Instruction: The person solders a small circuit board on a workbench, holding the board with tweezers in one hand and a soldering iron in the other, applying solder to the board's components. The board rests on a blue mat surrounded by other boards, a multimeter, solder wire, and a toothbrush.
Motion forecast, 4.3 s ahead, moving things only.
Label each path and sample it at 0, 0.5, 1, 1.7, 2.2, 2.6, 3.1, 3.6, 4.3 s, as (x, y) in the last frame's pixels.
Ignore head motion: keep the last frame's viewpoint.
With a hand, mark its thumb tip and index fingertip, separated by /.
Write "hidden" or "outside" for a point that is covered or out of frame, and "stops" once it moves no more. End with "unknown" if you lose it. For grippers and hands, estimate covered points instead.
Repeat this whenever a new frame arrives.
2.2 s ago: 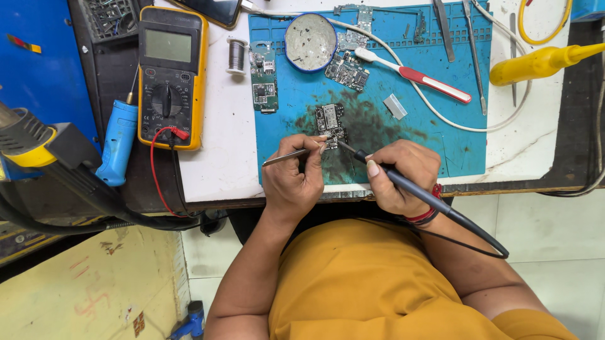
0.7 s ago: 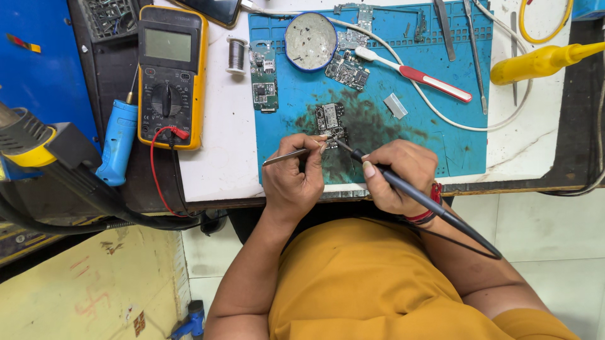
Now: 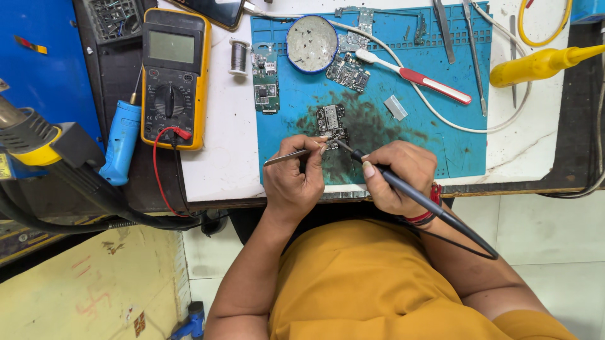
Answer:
dark-handled soldering iron: (412, 192) (413, 190) (410, 192) (411, 192) (412, 191) (405, 183) (345, 160) (385, 160) (400, 181)
metal tweezers: (294, 154) (294, 154) (294, 154) (293, 154) (294, 154) (290, 153) (258, 161) (286, 157) (290, 154)
small black circuit board: (331, 127) (331, 127) (331, 127) (331, 127) (331, 127) (331, 127) (326, 132) (329, 141) (327, 136)
right hand: (368, 161)/(372, 159) (367, 161)/(371, 159) (368, 161)/(373, 159) (368, 160)/(372, 158) (369, 160)/(373, 158) (373, 155)/(374, 146) (324, 154)/(332, 120) (357, 153)/(378, 117) (360, 152)/(368, 152)

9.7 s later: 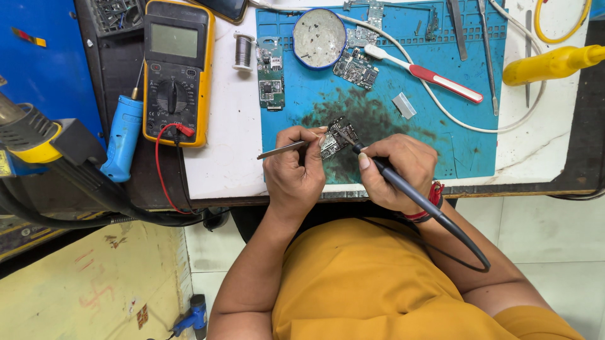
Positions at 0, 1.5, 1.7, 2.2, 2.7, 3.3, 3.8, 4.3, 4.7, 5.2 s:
dark-handled soldering iron: (405, 187) (402, 184) (397, 181) (369, 169) (394, 170) (412, 190) (408, 188) (410, 189) (377, 182) (424, 190)
small black circuit board: (336, 137) (335, 138) (334, 138) (332, 138) (327, 133) (324, 131) (323, 131) (323, 131) (327, 132) (330, 132)
right hand: (362, 154)/(370, 152) (362, 152)/(367, 149) (359, 150)/(365, 144) (349, 153)/(351, 129) (366, 145)/(386, 125) (364, 158)/(371, 153) (361, 156)/(367, 152) (362, 154)/(365, 147) (349, 155)/(350, 139) (371, 160)/(375, 156)

